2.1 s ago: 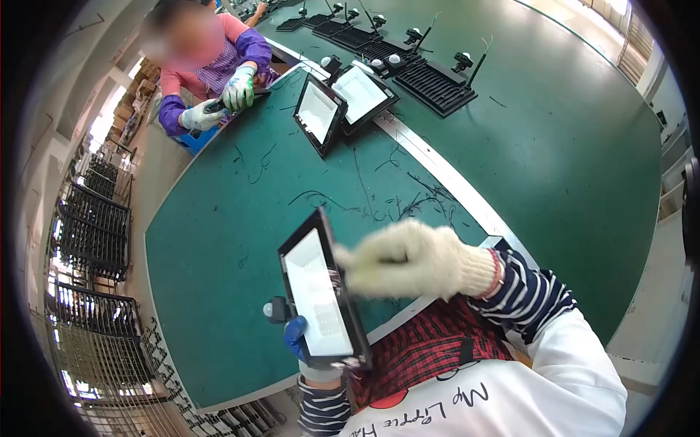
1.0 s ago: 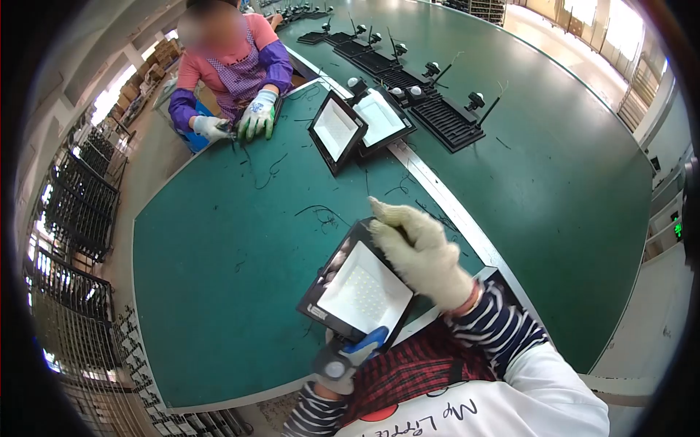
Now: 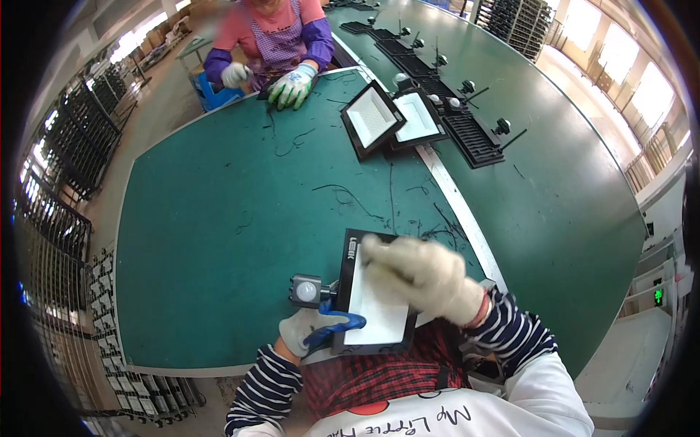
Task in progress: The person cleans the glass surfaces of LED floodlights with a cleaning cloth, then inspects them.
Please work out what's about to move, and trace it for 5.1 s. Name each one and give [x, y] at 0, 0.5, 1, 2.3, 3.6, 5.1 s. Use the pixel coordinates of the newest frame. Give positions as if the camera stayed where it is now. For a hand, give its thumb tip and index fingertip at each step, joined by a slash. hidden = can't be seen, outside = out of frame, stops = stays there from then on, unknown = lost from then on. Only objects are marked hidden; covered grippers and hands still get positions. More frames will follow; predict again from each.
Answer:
black LED floodlight with motion sensor: [376, 293] [369, 332] [361, 263] [349, 298] [345, 302] [340, 289]
small metal scraper blade: [390, 231] [412, 236] [431, 240] [374, 229] hidden hidden
left hand: [357, 327]/[353, 299] [348, 338]/[345, 303] [275, 227]/[255, 187] [340, 290]/[334, 266] [333, 297]/[328, 278] [338, 298]/[316, 263]
right hand: [377, 275]/[369, 246] [406, 279]/[391, 253] [416, 249]/[406, 243] [369, 239]/[375, 208] [342, 264]/[346, 244] [301, 290]/[306, 270]

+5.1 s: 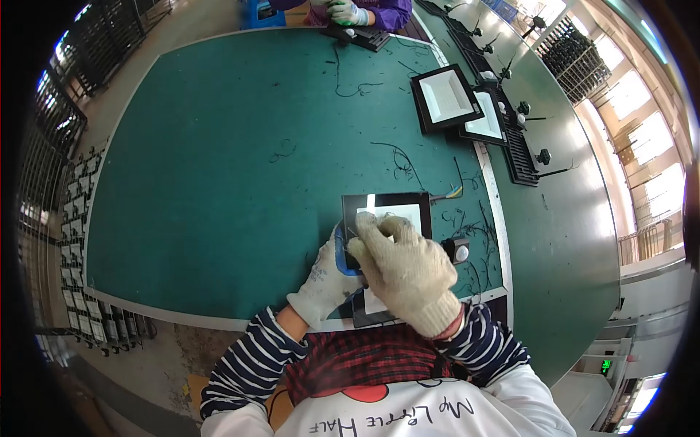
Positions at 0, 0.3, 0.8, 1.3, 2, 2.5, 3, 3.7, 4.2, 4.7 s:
black LED floodlight with motion sensor: [385, 257] [379, 257] [359, 239] [394, 266] [386, 257] [389, 264] [398, 266] [400, 263] [403, 263] [526, 238]
small metal scraper blade: hidden hidden hidden [494, 191] [483, 212] [476, 226] [478, 231] [510, 239] [472, 271] [543, 211]
left hand: [382, 266]/[364, 221] [369, 258]/[368, 225] [350, 247]/[339, 219] [400, 313]/[422, 303] [403, 311]/[428, 262] [439, 252]/[443, 225] [461, 249]/[460, 214] [466, 256]/[462, 229] [491, 246]/[467, 220] [585, 182]/[582, 149]
right hand: [357, 249]/[367, 228] [350, 230]/[369, 214] [467, 243]/[460, 230] [493, 194]/[470, 206] [501, 168]/[477, 172] [480, 233]/[472, 219] [483, 234]/[473, 216] [513, 220]/[499, 230] [465, 275]/[482, 235] [574, 240]/[574, 232]

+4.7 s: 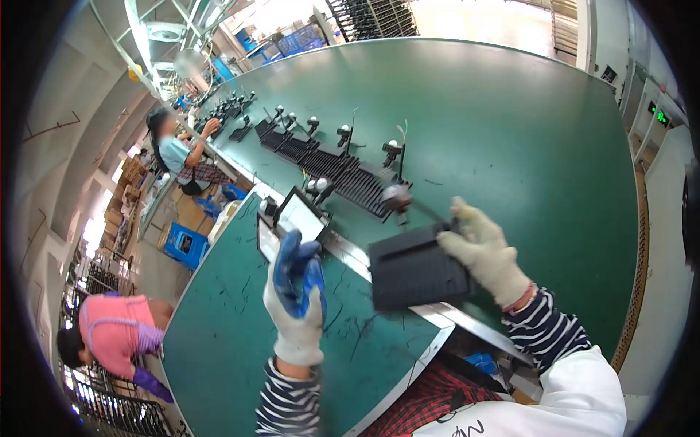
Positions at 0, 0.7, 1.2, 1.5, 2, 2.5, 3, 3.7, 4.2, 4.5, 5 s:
black LED floodlight with motion sensor: [421, 268] [437, 232] stops
black LED floodlight with motion sensor: [268, 238] [268, 238] [268, 238] [268, 238] [268, 238] [268, 238] [261, 289] [345, 373] [358, 389] [346, 397] [346, 399]
small metal scraper blade: [377, 267] [392, 122] hidden hidden hidden hidden [280, 256] [327, 359] [334, 352] [315, 368] hidden
left hand: [311, 270]/[290, 234] [351, 133]/[349, 131] [347, 148]/[347, 147] [343, 160]/[339, 157] [333, 171]/[330, 168] [253, 264]/[256, 261] [250, 302]/[259, 285] [347, 398]/[333, 384] [338, 408]/[332, 386] [330, 412]/[331, 389] [332, 416]/[337, 396]
right hand: [443, 237]/[454, 204] [383, 127]/[377, 131] [349, 157]/[343, 149] [345, 163]/[346, 154] [341, 143]/[344, 147] [273, 208]/[281, 203] [266, 271]/[278, 273] [319, 361]/[319, 344] [330, 358]/[326, 343] [312, 369]/[310, 360] [287, 388]/[280, 378]

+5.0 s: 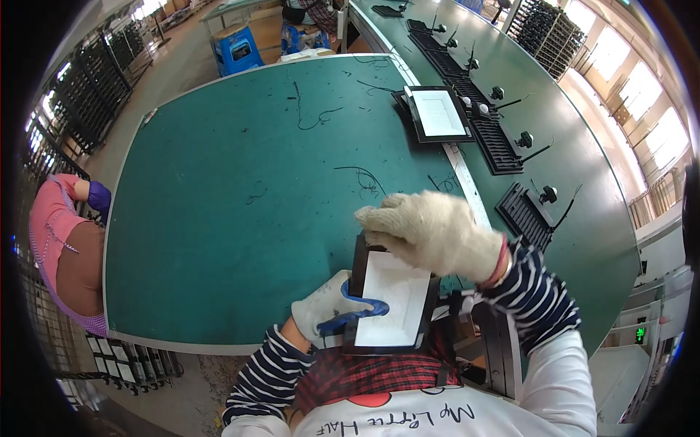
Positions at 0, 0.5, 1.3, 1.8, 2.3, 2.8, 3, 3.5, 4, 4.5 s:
black LED floodlight with motion sensor: [392, 295] [380, 326] [329, 239] [341, 255] [353, 260] [374, 262] [376, 280] [372, 273] [367, 278] [387, 301]
small metal scraper blade: hidden hidden [428, 260] [446, 255] [437, 231] [444, 208] [474, 212] [438, 212] [436, 236] [430, 238]
left hand: [388, 307]/[388, 287] [373, 330]/[378, 287] [361, 282]/[364, 255] [353, 313]/[357, 295] [335, 309]/[361, 294] [378, 327]/[381, 306] [357, 332]/[362, 309] [354, 328]/[350, 300] [372, 328]/[358, 297] [368, 335]/[359, 301]
right hand: [376, 239]/[368, 221] [378, 288]/[371, 276] [426, 259]/[421, 236] [439, 258]/[441, 233] [429, 232]/[431, 207] [433, 205]/[437, 183] [462, 215]/[457, 191] [454, 213]/[442, 196] [424, 233]/[429, 215] [424, 239]/[414, 222]

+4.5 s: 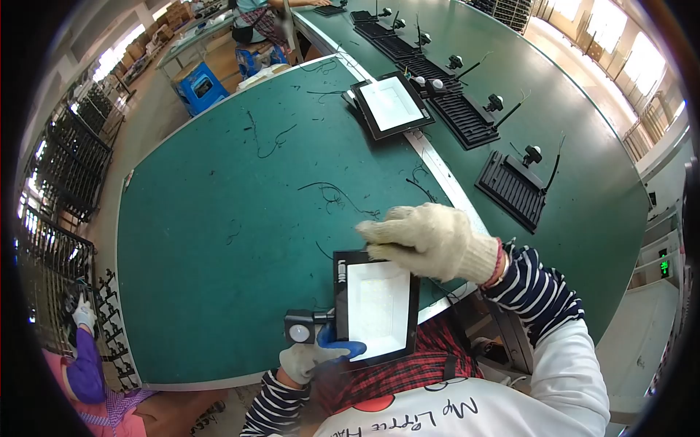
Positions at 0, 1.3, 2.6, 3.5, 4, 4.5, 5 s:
black LED floodlight with motion sensor: [375, 308] [381, 341] [377, 266] [364, 259] [349, 259] [315, 257] [317, 260]
small metal scraper blade: [388, 246] hidden hidden hidden [425, 254] [423, 244] [421, 233]
left hand: [357, 348]/[347, 315] [336, 329]/[346, 313] [339, 298]/[326, 264] [344, 312]/[317, 269] [328, 322]/[297, 290] [303, 329]/[305, 322] [309, 331]/[310, 319]
right hand: [380, 250]/[370, 233] [403, 319]/[403, 264] [416, 338]/[403, 330] [428, 260]/[443, 234] [400, 266]/[416, 237] [444, 218]/[434, 210] [429, 241]/[424, 226]

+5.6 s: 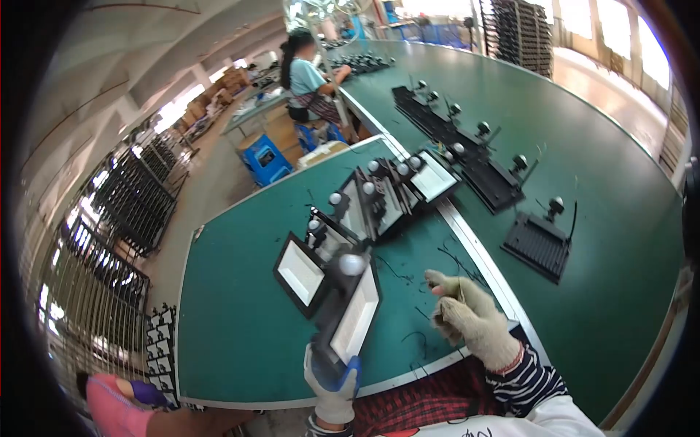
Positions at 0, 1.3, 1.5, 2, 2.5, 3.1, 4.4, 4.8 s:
black LED floodlight with motion sensor: [350, 319] [389, 361] [400, 365] [420, 349] [408, 351] [394, 349] [401, 339] [407, 345]
small metal scraper blade: hidden hidden hidden [443, 296] [427, 298] [425, 322] [454, 294] [444, 314]
left hand: [355, 365]/[327, 341] [407, 354]/[406, 332] [406, 328]/[408, 308] [375, 297]/[365, 273] [418, 317]/[417, 302] [427, 328]/[426, 314] [422, 329]/[427, 301] [426, 327]/[426, 306]
right hand: [439, 301]/[433, 290] [393, 293]/[389, 272] [403, 339]/[395, 300] [432, 303]/[423, 282] [417, 304]/[403, 284] [417, 316]/[400, 298] [426, 291]/[421, 284] [429, 305]/[421, 287]

